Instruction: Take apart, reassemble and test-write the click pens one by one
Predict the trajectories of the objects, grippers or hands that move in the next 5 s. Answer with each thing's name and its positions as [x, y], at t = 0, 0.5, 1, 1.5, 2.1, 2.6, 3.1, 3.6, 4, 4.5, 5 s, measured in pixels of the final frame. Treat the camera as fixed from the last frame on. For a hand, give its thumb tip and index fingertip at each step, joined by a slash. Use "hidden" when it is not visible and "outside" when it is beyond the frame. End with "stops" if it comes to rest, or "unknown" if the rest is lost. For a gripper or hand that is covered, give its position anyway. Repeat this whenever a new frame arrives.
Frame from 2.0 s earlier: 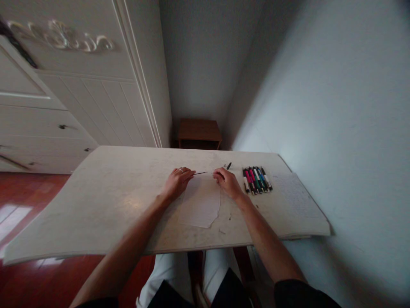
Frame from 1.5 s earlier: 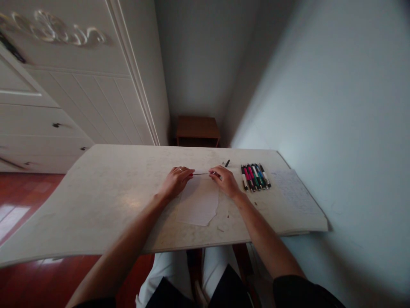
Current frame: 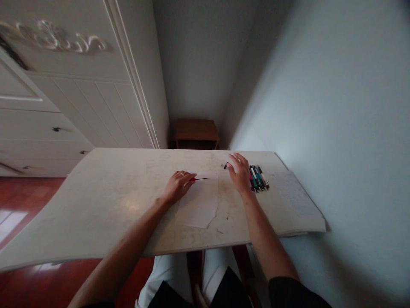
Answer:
pink click pen: [193, 180] [191, 177] [190, 175] [192, 179] [193, 180] [195, 180] [194, 178] [196, 174] stops
black pen grip section: [226, 166] [225, 160] [210, 171] [204, 177] [200, 179] [201, 180] [199, 178] [204, 174] stops
left hand: [194, 181]/[197, 176] [192, 179]/[195, 175] [190, 176]/[192, 174] [193, 180]/[195, 172] [194, 182]/[197, 175] [194, 182]/[199, 177] [195, 180]/[198, 171] [190, 172]/[191, 173] [191, 173]/[188, 166] [190, 174]/[189, 169] [189, 173]/[188, 170]
right hand: [229, 164]/[228, 157] [231, 162]/[231, 160] [215, 172]/[214, 170] [208, 179]/[208, 176] [203, 181]/[204, 181] [203, 180]/[203, 182] [204, 177]/[204, 183] [209, 173]/[208, 178] stops

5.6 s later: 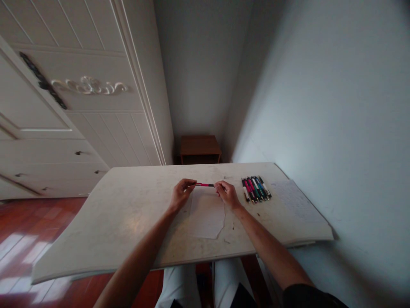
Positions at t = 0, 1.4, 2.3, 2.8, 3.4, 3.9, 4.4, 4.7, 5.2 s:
small silver pen tip: [225, 177] [225, 177] [225, 177] [225, 176] [223, 177] [216, 182] [215, 183] [217, 183] hidden
right hand: [215, 185]/[215, 189] [214, 187]/[214, 190] [226, 182]/[222, 175] [225, 181]/[222, 176] [225, 178]/[223, 175] [218, 183]/[216, 182] [217, 184]/[215, 183] [217, 183]/[216, 185] [219, 180]/[218, 186]

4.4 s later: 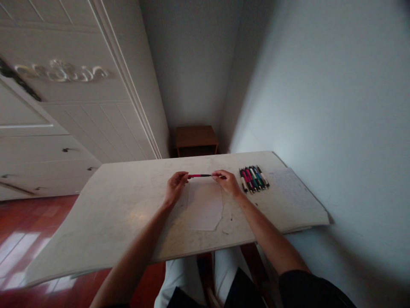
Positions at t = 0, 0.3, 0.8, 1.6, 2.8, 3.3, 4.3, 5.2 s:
left hand: [188, 175]/[187, 174] [190, 178]/[190, 176] [188, 175]/[187, 170] [189, 175]/[191, 176] [190, 176]/[192, 180] [192, 180]/[191, 178] [191, 177]/[191, 177] [191, 179]/[191, 182]
right hand: [213, 177]/[212, 176] [213, 176]/[213, 177] [215, 173]/[214, 178] [214, 175]/[213, 175] [217, 171]/[217, 176] [216, 174]/[217, 180] [221, 169]/[217, 179] [217, 174]/[214, 179]

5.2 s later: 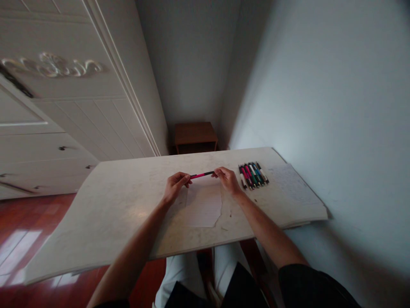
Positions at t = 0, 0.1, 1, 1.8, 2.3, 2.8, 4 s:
pink click pen: [200, 175] [200, 175] [198, 174] [199, 172] [201, 174] [199, 177] [174, 180]
black pen grip section: [208, 173] [208, 173] [206, 174] [208, 173] [210, 174] [208, 176] [175, 189]
left hand: [190, 176]/[190, 179] [189, 176]/[189, 179] [189, 175]/[189, 173] [189, 175]/[186, 166] [191, 176]/[190, 174] [192, 176]/[191, 179] [172, 168]/[173, 164]

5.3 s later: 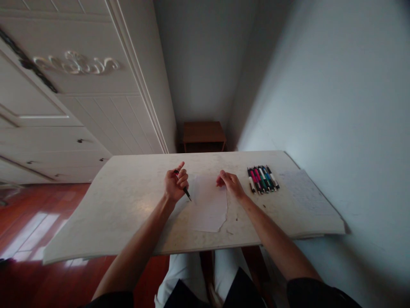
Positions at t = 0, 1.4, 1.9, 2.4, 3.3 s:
pink click pen: [183, 186] [196, 178] [197, 177] [201, 174] [203, 175]
black pen grip section: [187, 193] [199, 185] [200, 185] [203, 181] [204, 184]
small silver pen tip: [190, 199] [203, 190] [203, 191] [204, 186] [205, 191]
left hand: [178, 168]/[182, 164] [190, 163]/[194, 158] [192, 163]/[195, 159] [202, 165]/[199, 158] [204, 166]/[202, 157]
right hand: [221, 171]/[217, 182] [225, 170]/[218, 182] [221, 175]/[217, 186] [218, 175]/[217, 173] [220, 173]/[219, 174]

